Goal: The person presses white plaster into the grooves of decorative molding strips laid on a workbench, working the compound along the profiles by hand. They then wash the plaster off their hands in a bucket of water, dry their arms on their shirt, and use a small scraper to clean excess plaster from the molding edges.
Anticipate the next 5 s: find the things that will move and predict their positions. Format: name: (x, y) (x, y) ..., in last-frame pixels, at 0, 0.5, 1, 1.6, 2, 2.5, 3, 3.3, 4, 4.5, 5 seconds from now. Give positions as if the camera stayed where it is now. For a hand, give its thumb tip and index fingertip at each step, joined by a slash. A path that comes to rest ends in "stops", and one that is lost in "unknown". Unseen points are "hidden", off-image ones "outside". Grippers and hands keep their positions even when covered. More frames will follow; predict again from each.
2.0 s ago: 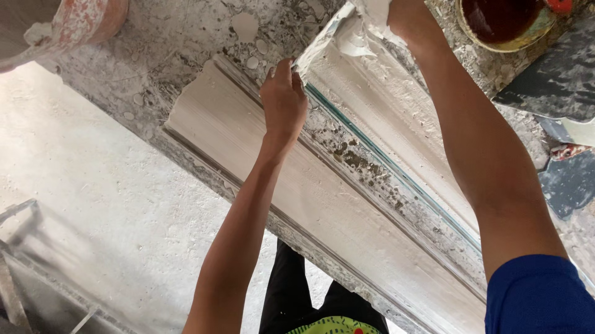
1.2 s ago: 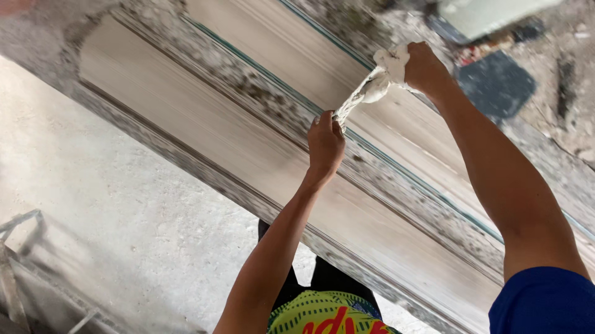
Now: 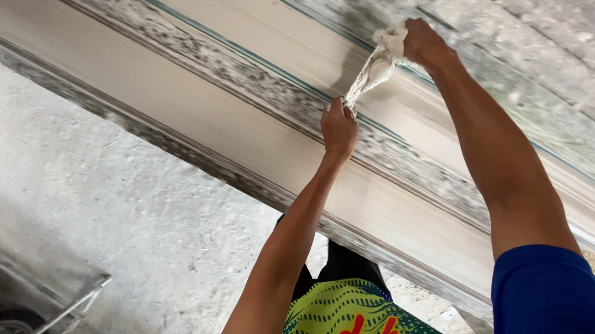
flat dark profile scraper blade: (363, 76) (474, 150) (589, 236) (531, 220) (332, 153) (166, 55) outside outside outside outside outside
left hand: (349, 104)/(346, 97) (452, 174)/(448, 165) (566, 248)/(563, 237) (503, 244)/(503, 237) (321, 198)/(322, 186) (169, 115)/(167, 106) (79, 34)/(84, 24) outside outside outside outside
right hand: (365, 37)/(383, 35) (496, 120)/(493, 115) outside outside (481, 124)/(470, 118) outside (199, 7)/outside outside outside outside outside

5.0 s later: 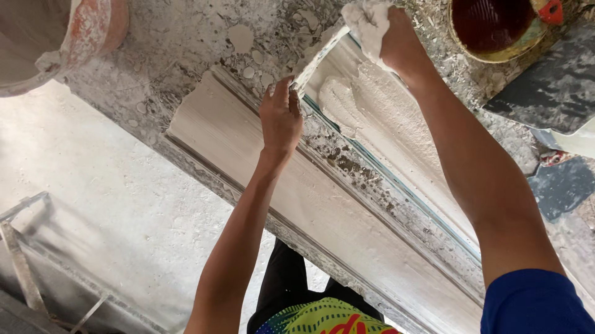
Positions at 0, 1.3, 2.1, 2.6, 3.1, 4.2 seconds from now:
flat dark profile scraper blade: (321, 56) (490, 236) outside outside outside outside
left hand: (295, 88)/(295, 77) (464, 246)/(462, 235) outside outside outside outside
right hand: (358, 18)/(355, 23) (526, 219)/(525, 217) outside outside outside outside

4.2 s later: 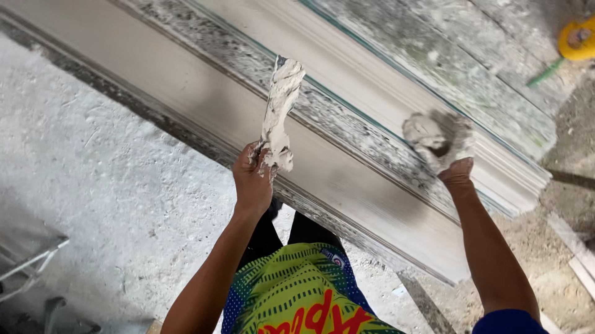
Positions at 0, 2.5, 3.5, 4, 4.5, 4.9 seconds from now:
flat dark profile scraper blade: (280, 107) outside (357, 67) (465, 142) (519, 239) (539, 261)
left hand: (271, 156)/(271, 145) outside (341, 90)/(338, 81) (442, 160)/(439, 150) (511, 244)/(509, 234) (517, 279)/(513, 276)

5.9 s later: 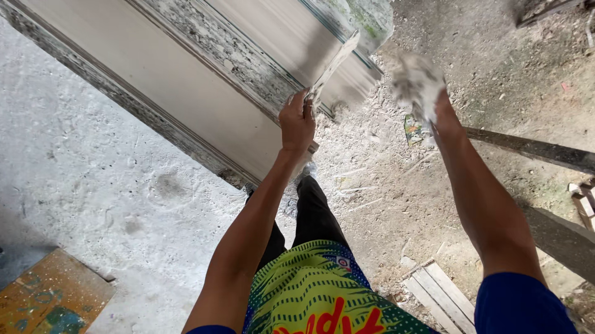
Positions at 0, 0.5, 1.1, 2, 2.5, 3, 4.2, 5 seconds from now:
flat dark profile scraper blade: (333, 67) (325, 63) (406, 135) (286, 76) (51, 87) outside hidden outside
left hand: (310, 97)/(309, 85) (306, 83)/(304, 71) (384, 157)/(384, 151) (263, 132)/(267, 108) (52, 129)/(61, 114) outside outside outside
right hand: (410, 61)/(395, 60) (339, 23)/(342, 28) (431, 115)/(418, 106) (427, 118)/(420, 131) (401, 86)/(390, 93) outside unknown

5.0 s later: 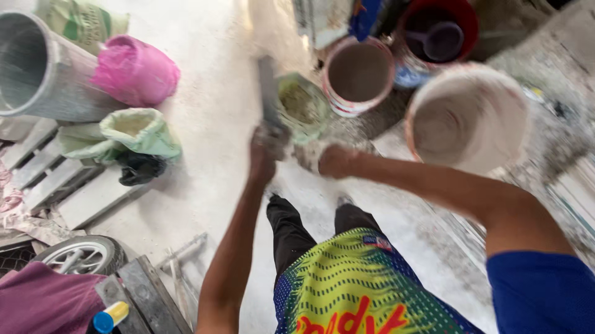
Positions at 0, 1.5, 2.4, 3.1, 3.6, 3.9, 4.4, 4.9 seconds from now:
flat dark profile scraper blade: (268, 95) (251, 146) (334, 110) (322, 116) (320, 114) (324, 120) (322, 122) (338, 86)
left hand: (264, 128)/(272, 124) (234, 158)/(241, 158) (336, 105)/(336, 109) (328, 109)/(329, 110) (331, 106)/(334, 108) (329, 113)/(331, 113) (334, 103)/(336, 100) (342, 89)/(342, 84)
right hand: (320, 167)/(312, 159) (343, 178)/(357, 167) (343, 103)/(351, 97) (341, 102)/(348, 96) (340, 102)/(346, 97) (342, 100)/(347, 96) (343, 97)/(348, 93) (344, 108)/(348, 104)

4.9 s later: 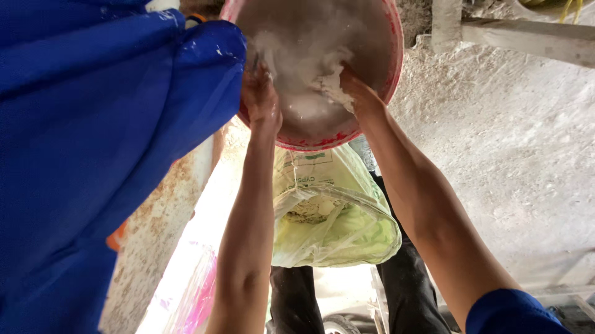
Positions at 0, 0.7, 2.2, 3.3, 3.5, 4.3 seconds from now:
flat dark profile scraper blade: (261, 63) (325, 117) hidden (290, 84) (294, 82) (314, 73)
left hand: (272, 58)/(260, 49) (312, 99)/(315, 100) (304, 65)/(308, 81) (305, 86)/(301, 84) (304, 77)/(296, 78) (334, 68)/(313, 65)
right hand: (314, 78)/(307, 61) (310, 76)/(307, 62) (284, 76)/(280, 70) (277, 72)/(279, 73) (275, 85)/(277, 86) (289, 75)/(292, 77)

